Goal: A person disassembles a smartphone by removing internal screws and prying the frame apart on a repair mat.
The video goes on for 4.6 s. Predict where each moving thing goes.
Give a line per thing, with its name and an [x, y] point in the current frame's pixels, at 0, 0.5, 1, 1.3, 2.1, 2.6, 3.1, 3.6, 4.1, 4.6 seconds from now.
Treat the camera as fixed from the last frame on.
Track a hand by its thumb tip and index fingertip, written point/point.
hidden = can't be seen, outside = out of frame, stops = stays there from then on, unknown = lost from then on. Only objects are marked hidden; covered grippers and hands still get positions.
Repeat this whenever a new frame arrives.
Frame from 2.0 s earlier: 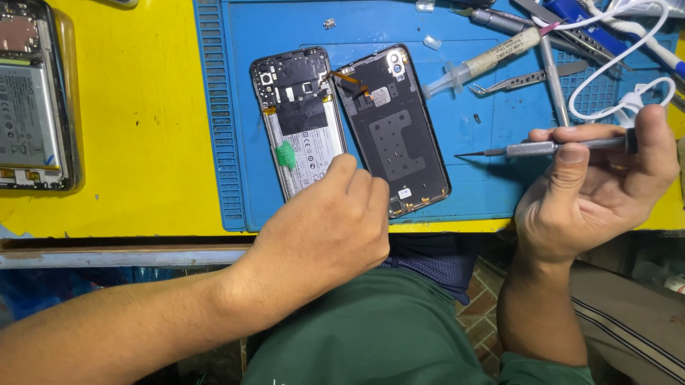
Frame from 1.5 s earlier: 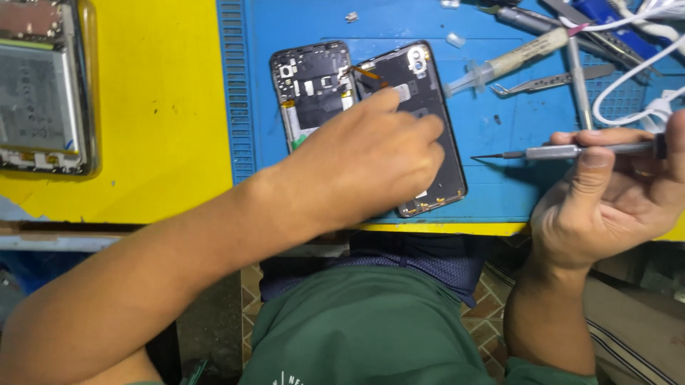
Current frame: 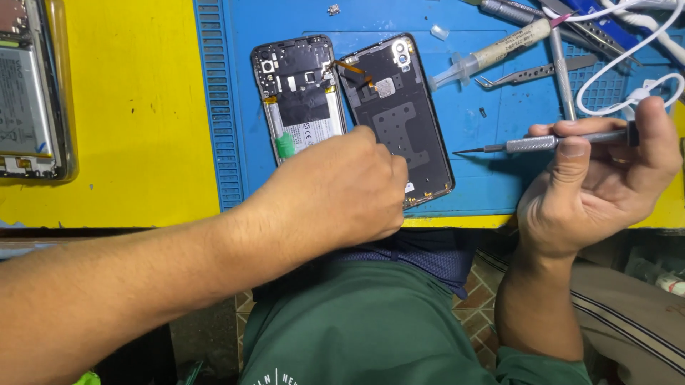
silver precision screwdriver: [544, 143] [506, 186] [317, 218] [294, 219] [246, 260] [257, 259] [287, 260] [300, 254] [311, 249] hidden
opened smartphone body with green battery tab: [301, 115] [302, 112] [294, 121] [288, 120] [280, 121] [297, 119] [293, 117] [294, 119] [282, 126] [297, 123]
left hand: [373, 194]/[354, 214] [331, 161]/[318, 191] [269, 200]/[260, 209] [264, 196]/[260, 202] [257, 213]/[263, 203] [265, 223]/[273, 205] [269, 218]/[267, 216] [284, 211]/[278, 220] [266, 205]/[269, 226] [285, 198]/[280, 224]
right hand: [579, 133]/[651, 105] [524, 187]/[609, 172] [346, 224]/[335, 217] [330, 237]/[309, 219] [263, 286]/[215, 275] [277, 264]/[213, 282] [298, 270]/[238, 274] [305, 259]/[278, 239] [324, 271]/[304, 272] [487, 163]/[475, 129]

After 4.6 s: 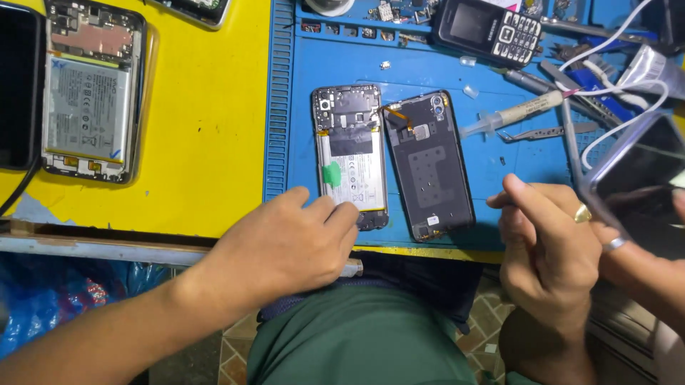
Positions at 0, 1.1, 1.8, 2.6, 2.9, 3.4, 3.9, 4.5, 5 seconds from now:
silver precision screwdriver: hidden [511, 195] [541, 248] hidden hidden [442, 218] [469, 212] [495, 205] [552, 197]
opened smartphone body with green battery tab: [350, 158] [349, 156] [357, 157] [368, 148] [368, 144] [358, 147] [365, 147] [353, 148] [350, 145]
left hand: [332, 223]/[324, 246] [420, 240]/[392, 245] [405, 232]/[381, 244] [408, 236]/[381, 237] [408, 232]/[382, 235] [400, 272]/[366, 247] [409, 239]/[387, 240] [373, 210]/[375, 217] [402, 188]/[411, 199]
right hand: [519, 208]/[513, 179] [474, 206]/[476, 194] [527, 260]/[557, 252] [430, 228]/[462, 204] [432, 228]/[470, 203] [438, 263]/[421, 231] [438, 222]/[449, 181] [472, 214]/[525, 170] [564, 194]/[649, 170]

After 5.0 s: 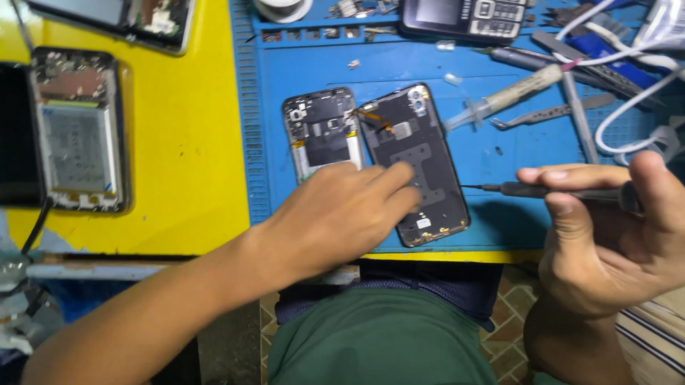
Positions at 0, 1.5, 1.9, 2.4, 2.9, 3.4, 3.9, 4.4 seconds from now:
silver precision screwdriver: [546, 191] [462, 207] [390, 230] [525, 156] [557, 174] outside [680, 112] [624, 122]
opened smartphone body with green battery tab: [325, 153] [330, 169] [328, 167] [326, 167] [330, 167] [326, 163] stops
black loudspeaker module: [327, 234] [327, 234] [360, 230] [436, 163] [430, 163] stops
curved metal tweezers: [551, 113] [551, 113] [551, 113] [551, 113] [551, 113] [551, 113] [520, 130] [398, 227]
left hand: [385, 192]/[394, 204] [341, 250]/[347, 223] [343, 241]/[342, 233] [312, 222]/[309, 247] [356, 238]/[353, 256] [347, 233]/[348, 251] [342, 230]/[332, 241] [328, 233]/[320, 240]
right hand: [564, 186]/[654, 156] [414, 230]/[403, 209] [375, 232]/[368, 225] [472, 170]/[477, 160] [491, 183]/[507, 166] [669, 120]/[684, 76] [540, 118]/[518, 119] [411, 223]/[392, 214]

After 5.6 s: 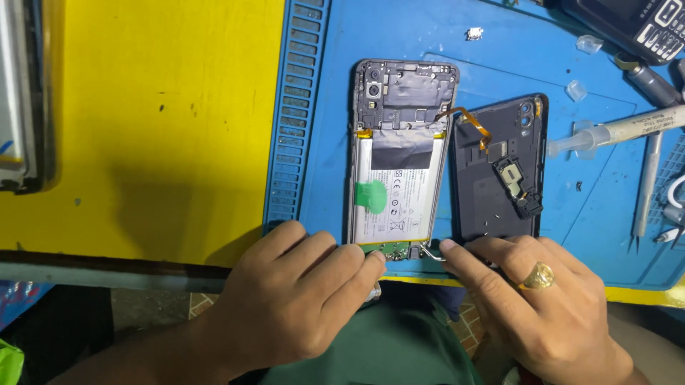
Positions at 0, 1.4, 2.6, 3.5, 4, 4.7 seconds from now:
opened smartphone body with green battery tab: [399, 160] [409, 169] [437, 168] [506, 184] [511, 201] [504, 185]
black phone back cover: [498, 176] [498, 176] [489, 192] [553, 194] [547, 188] [531, 175]
curved metal tweezers: [441, 256] [510, 247] [646, 225] stops
small green circuit board: [390, 251] [389, 253] [266, 181] stops
left hand: [385, 269]/[375, 260] [392, 263]/[397, 266] [451, 198]/[351, 29] [489, 228]/[557, 142] [490, 267]/[511, 121] [492, 242]/[499, 88]
right hand: [478, 274]/[449, 241] [519, 258]/[514, 231] [514, 254]/[535, 231] [545, 280]/[533, 258] [554, 271]/[566, 223] [510, 259]/[509, 230]

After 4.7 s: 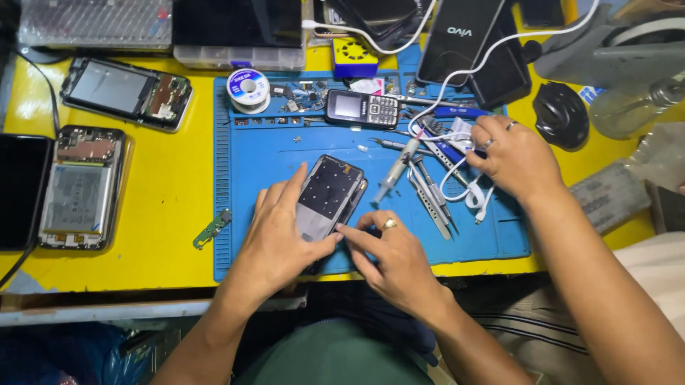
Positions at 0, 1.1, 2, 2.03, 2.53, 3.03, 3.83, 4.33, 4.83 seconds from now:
opened smartphone body with green battery tab: [323, 203] [326, 210] [332, 242] [340, 244] [356, 236] [340, 214] [353, 161] [523, 162] outside
left hand: [335, 238]/[302, 162] [341, 240]/[310, 171] [321, 280]/[333, 216] [322, 281]/[336, 217] [321, 227]/[338, 221] [318, 213]/[330, 203] [329, 189]/[332, 177] [449, 184]/[453, 172] [594, 187]/[601, 188]
right hand: [352, 246]/[340, 228] [349, 220]/[353, 213] [370, 237]/[378, 190] [370, 236]/[375, 191] [396, 211]/[392, 174] [399, 190]/[398, 160] [390, 217]/[397, 172] [526, 238]/[514, 213] [485, 291]/[473, 253]

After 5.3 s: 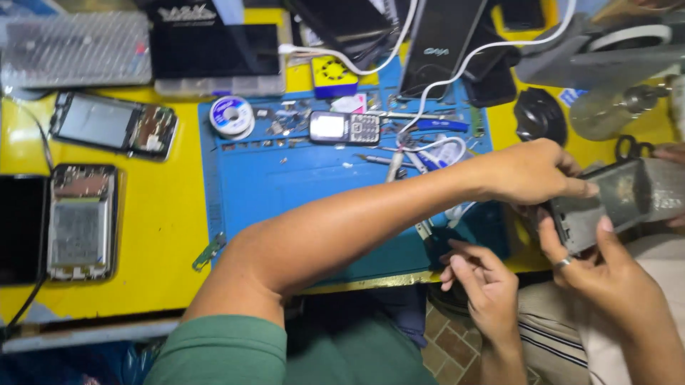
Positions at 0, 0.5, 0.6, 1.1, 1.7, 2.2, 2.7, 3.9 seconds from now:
opened smartphone body with green battery tab: [599, 205] [563, 191] stops
small green circuit board: [209, 251] [209, 251] [211, 252] [224, 256] [222, 257] [264, 237] [325, 175] hidden
green board with orange flex cable: hidden hidden hidden hidden hidden outside [368, 162] [324, 226]
left hand: [595, 189]/[566, 191] [263, 222]/[267, 198] [247, 248]/[244, 218] [236, 255]/[227, 235] [237, 247]/[236, 226] [291, 234]/[295, 210] [328, 180]/[328, 167] [297, 209]/[318, 216]
right hand: [455, 261]/[451, 245] [446, 188]/[443, 185] [438, 177]/[435, 173] outside outside outside [381, 157]/[388, 136] [336, 233]/[328, 222]

